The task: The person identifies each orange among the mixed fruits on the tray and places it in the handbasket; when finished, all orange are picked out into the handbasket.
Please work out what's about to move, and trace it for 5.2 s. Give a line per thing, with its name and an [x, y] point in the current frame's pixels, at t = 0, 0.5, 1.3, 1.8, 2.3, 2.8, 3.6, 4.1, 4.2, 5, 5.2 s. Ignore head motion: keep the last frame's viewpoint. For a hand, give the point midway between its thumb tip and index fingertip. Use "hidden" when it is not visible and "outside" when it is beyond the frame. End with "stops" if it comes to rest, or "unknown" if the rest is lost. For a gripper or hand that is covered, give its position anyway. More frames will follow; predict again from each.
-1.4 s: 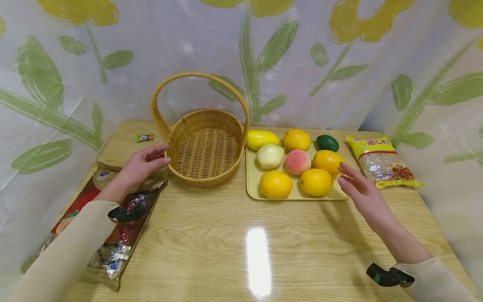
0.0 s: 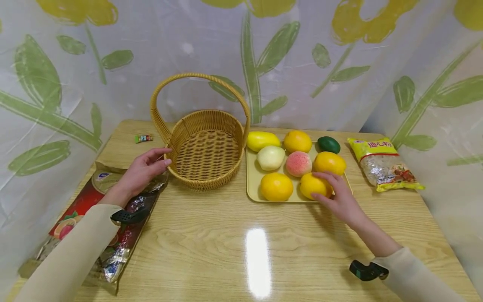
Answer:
orange: [315, 186] [314, 186] [313, 175] [291, 176] [279, 179] [243, 160] [211, 133] stops
right hand: [306, 184] [304, 184] [301, 170] [278, 171] [266, 170] [228, 153] [203, 122] [203, 124] [204, 123] [200, 158] [221, 171]

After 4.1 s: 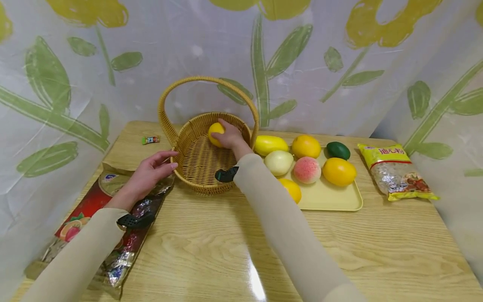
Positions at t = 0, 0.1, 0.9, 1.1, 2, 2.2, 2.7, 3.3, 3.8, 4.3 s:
right hand: [210, 126] [211, 126] [208, 162] [229, 176] [347, 157] [343, 159] [332, 164] stops

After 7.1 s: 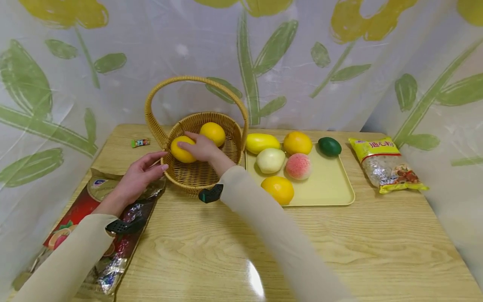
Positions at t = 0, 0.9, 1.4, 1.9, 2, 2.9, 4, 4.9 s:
right hand: [178, 137] [179, 138] [173, 147] [236, 177] [254, 179] [289, 185] [269, 183] [270, 184]

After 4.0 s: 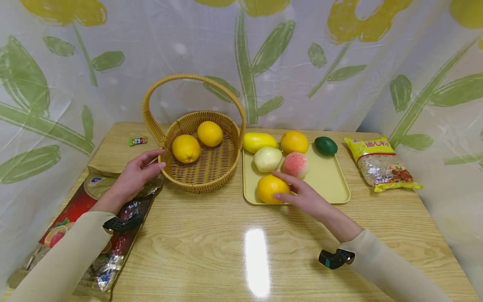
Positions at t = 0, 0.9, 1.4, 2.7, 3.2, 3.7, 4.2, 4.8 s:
orange: [273, 189] [274, 189] [274, 189] [264, 162] [239, 151] [208, 148] [198, 130] [198, 168]
right hand: [266, 182] [267, 182] [267, 184] [256, 154] [228, 144] [193, 142] [185, 123] [182, 164]

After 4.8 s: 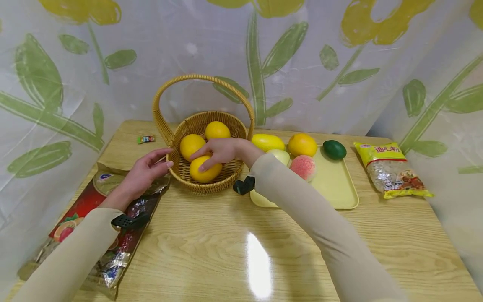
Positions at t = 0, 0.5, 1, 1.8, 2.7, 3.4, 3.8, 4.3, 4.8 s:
orange: [205, 169] [194, 169] [194, 170] [198, 171] stops
right hand: [190, 164] [182, 164] [186, 167] [197, 166] [286, 196] [315, 147] [303, 139] [293, 139] [293, 140]

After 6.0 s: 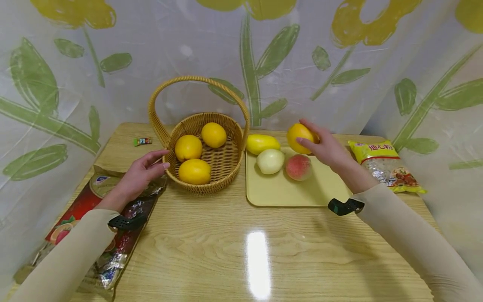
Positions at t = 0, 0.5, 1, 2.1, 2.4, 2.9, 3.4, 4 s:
orange: [301, 138] [300, 155] [292, 159] [246, 150] [223, 142] [212, 136] [213, 148] [217, 157]
right hand: [291, 130] [291, 144] [285, 149] [234, 142] [213, 133] [201, 127] [200, 142] [204, 153]

